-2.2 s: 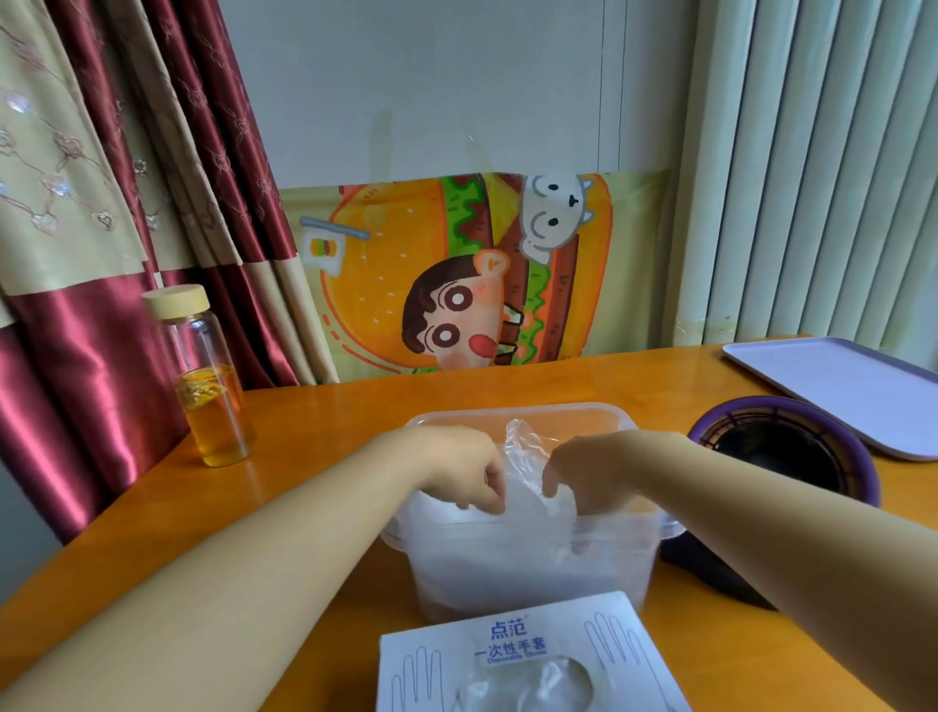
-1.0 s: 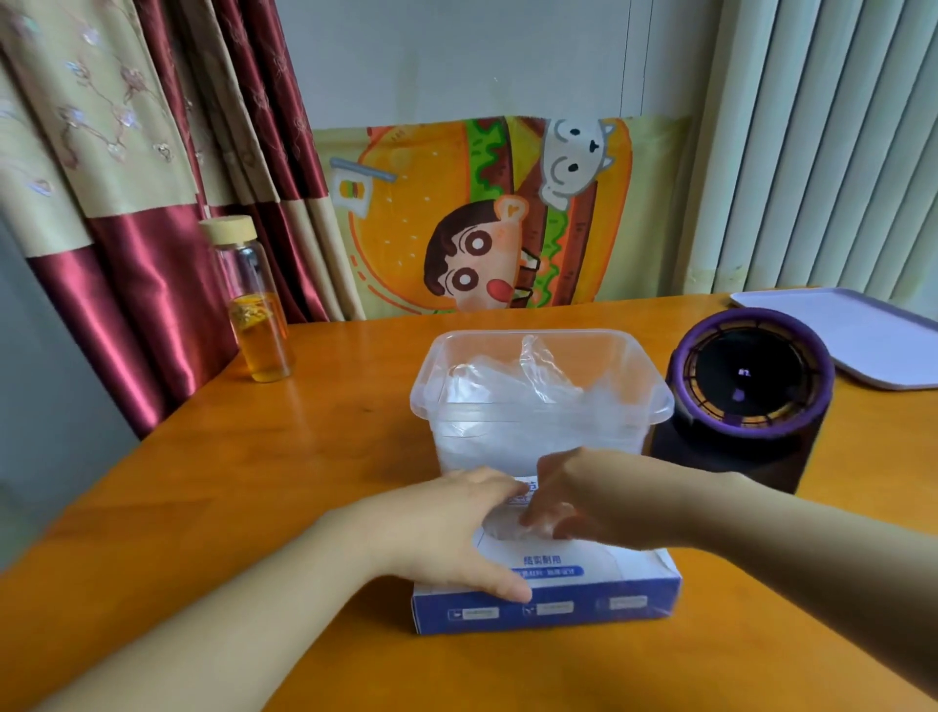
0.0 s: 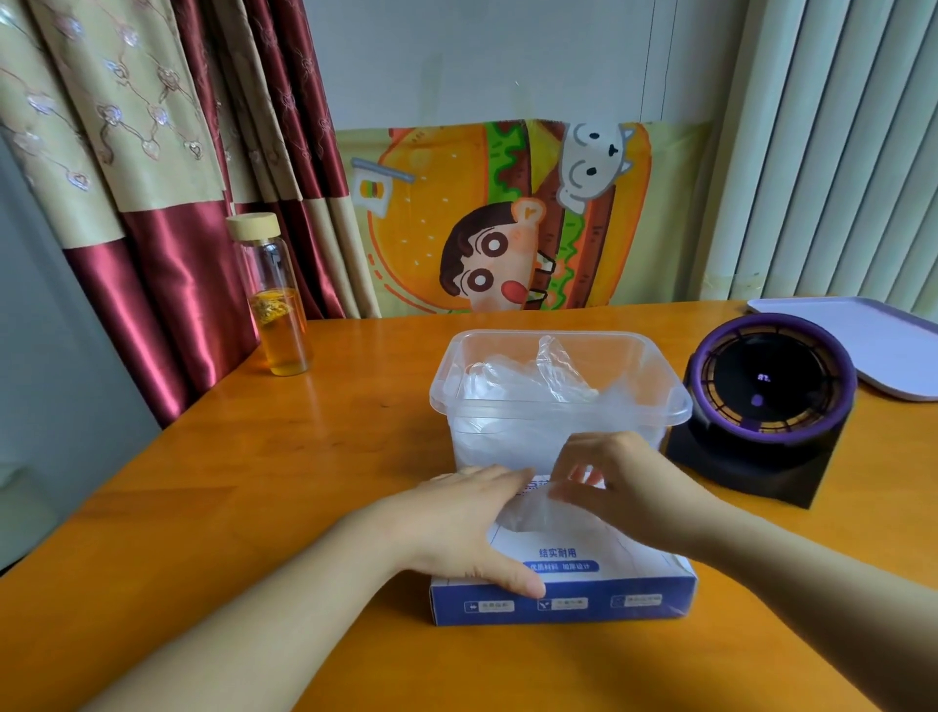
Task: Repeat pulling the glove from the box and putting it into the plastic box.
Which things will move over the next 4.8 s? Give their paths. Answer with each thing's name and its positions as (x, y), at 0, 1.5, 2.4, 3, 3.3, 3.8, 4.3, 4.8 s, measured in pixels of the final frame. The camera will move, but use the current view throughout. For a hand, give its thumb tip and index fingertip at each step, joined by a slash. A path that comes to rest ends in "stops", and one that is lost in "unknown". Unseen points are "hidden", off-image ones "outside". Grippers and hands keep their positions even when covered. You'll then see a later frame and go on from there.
blue and white glove box: (561, 561) (560, 572) (564, 555) (573, 547) (572, 536) (544, 513) stops
clear plastic glove: (545, 506) (594, 512) (599, 459) (602, 384) (619, 339) (606, 271) (526, 279) (451, 273)
clear plastic glove: hidden (415, 496) (484, 505) (433, 480) (440, 463) (486, 480) stops
left hand: (555, 586)/(550, 473) (549, 520)/(563, 482) (479, 443)/(536, 409) (595, 575)/(587, 491) (581, 572)/(596, 467) (563, 254)/(540, 211) (458, 282)/(463, 283) (408, 262)/(403, 267)
right hand: (539, 481)/(538, 481) (560, 473)/(538, 439) (634, 441)/(615, 439) (582, 293)/(591, 316) (584, 211)/(592, 237) (495, 241)/(509, 238) (516, 209)/(513, 205) (508, 277)/(518, 239)

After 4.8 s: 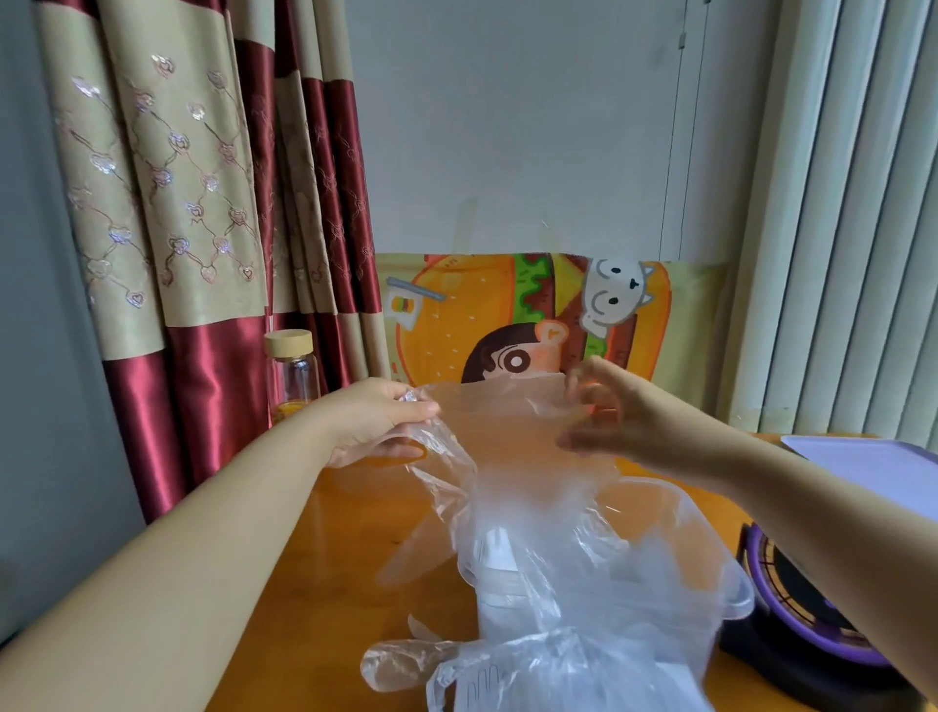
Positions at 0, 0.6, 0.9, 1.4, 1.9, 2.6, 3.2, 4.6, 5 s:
clear plastic glove: (498, 462) (515, 474) (595, 548) (591, 559) (608, 586) (608, 586) hidden hidden hidden
clear plastic glove: (506, 661) (506, 661) (506, 661) (506, 661) (506, 661) (567, 639) (562, 528) (502, 487) (460, 461)
left hand: (441, 409)/(434, 407) (428, 363)/(435, 352) (575, 564)/(570, 525) (546, 590)/(571, 572) (579, 532)/(590, 504) (559, 610)/(564, 616) (534, 412)/(543, 425) (427, 403)/(433, 390) (415, 397)/(423, 379)
right hand: (550, 446)/(561, 407) (575, 482)/(569, 430) (620, 554)/(609, 491) (596, 585)/(581, 539) (597, 533)/(581, 503) (610, 628)/(593, 613) (606, 437)/(648, 401) (509, 417)/(495, 374) (433, 419)/(429, 376)

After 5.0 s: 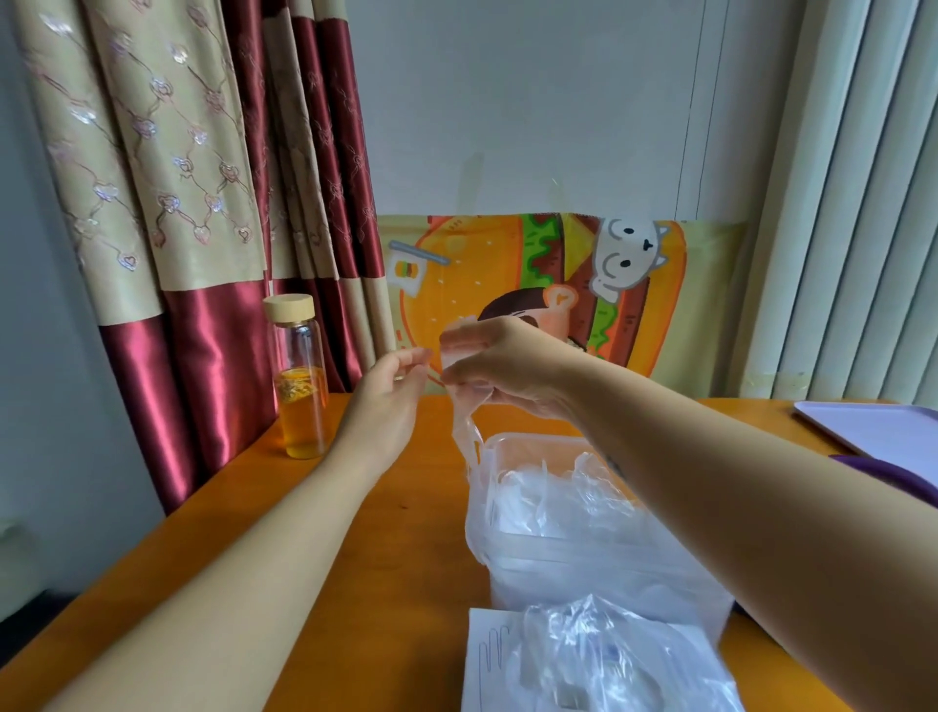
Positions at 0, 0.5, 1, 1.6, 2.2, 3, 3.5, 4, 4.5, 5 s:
clear plastic glove: (469, 426) (598, 497) (616, 523) (605, 540) (620, 539) hidden hidden hidden hidden hidden
clear plastic glove: (608, 650) (608, 650) (608, 650) (608, 650) (625, 703) (588, 533) (558, 515) (530, 536) (538, 457) (537, 442)
left hand: (422, 359)/(430, 341) (583, 479)/(590, 447) (570, 538)/(604, 523) (562, 526)/(594, 509) outside/(636, 650) (555, 451)/(562, 473) (526, 445)/(539, 460) (509, 433)/(503, 371) (490, 408)/(506, 394) (573, 481)/(553, 386)
right hand: (441, 381)/(436, 338) (626, 469)/(604, 418) (657, 513)/(643, 473) (640, 547)/(628, 513) outside/(606, 688) (656, 459)/(663, 438) (599, 461)/(581, 445) (587, 509)/(524, 442) (558, 482)/(558, 437) (548, 460)/(546, 442)

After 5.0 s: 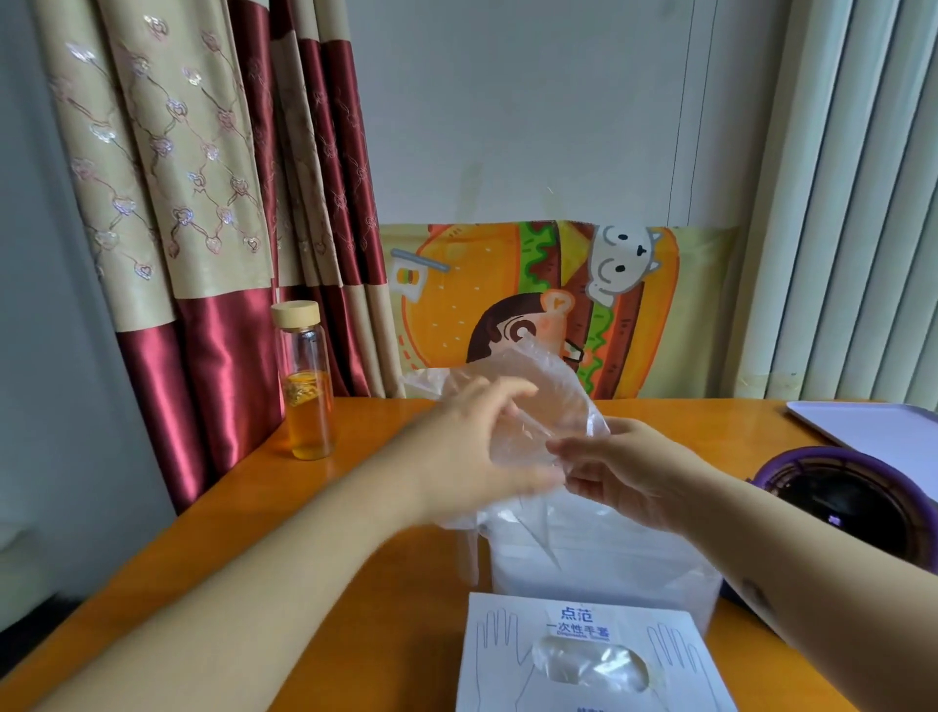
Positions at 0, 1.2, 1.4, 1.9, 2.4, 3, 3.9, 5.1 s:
clear plastic glove: (531, 433) (578, 490) (617, 501) (591, 519) (608, 545) (608, 545) hidden hidden
clear plastic glove: hidden hidden hidden hidden hidden (567, 654) (618, 560) (570, 536)
left hand: (563, 467)/(545, 381) (483, 441)/(517, 451) (589, 506)/(590, 498) (552, 548)/(564, 543) (594, 489)/(610, 461) outside/(595, 607) outside/(600, 594) (530, 465)/(568, 496)
right hand: (542, 452)/(541, 436) (651, 527)/(630, 477) (651, 534)/(646, 506) (627, 539)/(616, 526) (609, 503)/(594, 481) (585, 662)/(572, 651) (625, 456)/(635, 490) (618, 460)/(639, 461)

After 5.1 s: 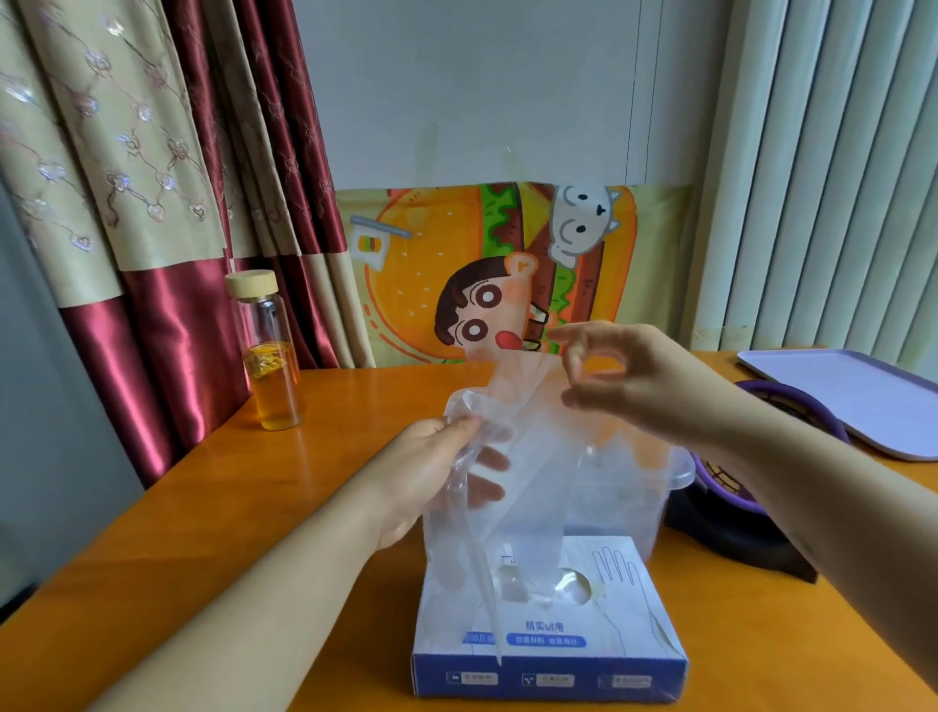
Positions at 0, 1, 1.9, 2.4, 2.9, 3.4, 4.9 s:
clear plastic glove: (513, 470) (484, 412) (549, 459) (546, 469) (547, 465) (547, 465) hidden
clear plastic glove: hidden hidden hidden hidden hidden (516, 578) (534, 459)
left hand: (479, 410)/(515, 436) (479, 409)/(488, 385) (523, 475)/(545, 459) (521, 486)/(520, 477) (536, 465)/(553, 449) (534, 665)/(536, 539) (544, 622)/(530, 505)
right hand: (556, 398)/(571, 395) (504, 395)/(493, 328) (555, 492)/(546, 451) (568, 488)/(562, 465) (558, 502)/(537, 498) (534, 582)/(520, 571) (562, 387)/(564, 412)

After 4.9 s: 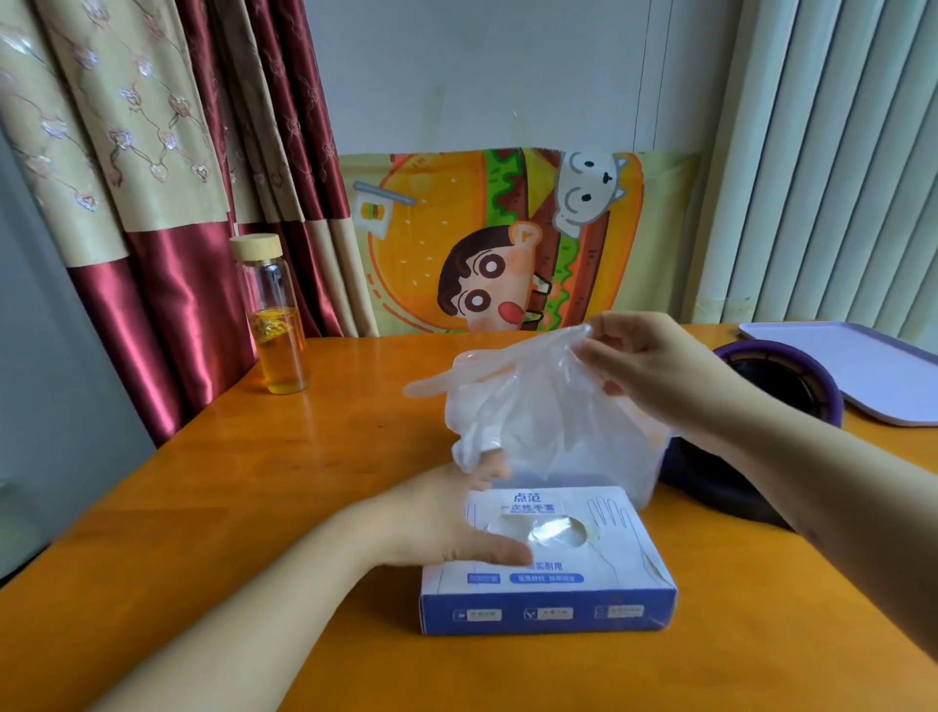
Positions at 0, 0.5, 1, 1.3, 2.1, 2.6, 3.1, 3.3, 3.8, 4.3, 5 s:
clear plastic glove: (535, 408) (545, 413) (556, 418) (528, 417) (452, 364) (459, 355) (567, 402) (567, 413) (543, 423) (535, 415) (535, 415)
left hand: (541, 558)/(530, 456) (502, 343)/(445, 257) (553, 337)/(535, 354) (534, 320)/(503, 336) (384, 218)/(392, 223) (441, 287)/(442, 274) (558, 426)/(542, 405) (541, 449)/(542, 434) (511, 457)/(517, 455) (528, 363)/(547, 351) (534, 586)/(539, 494)

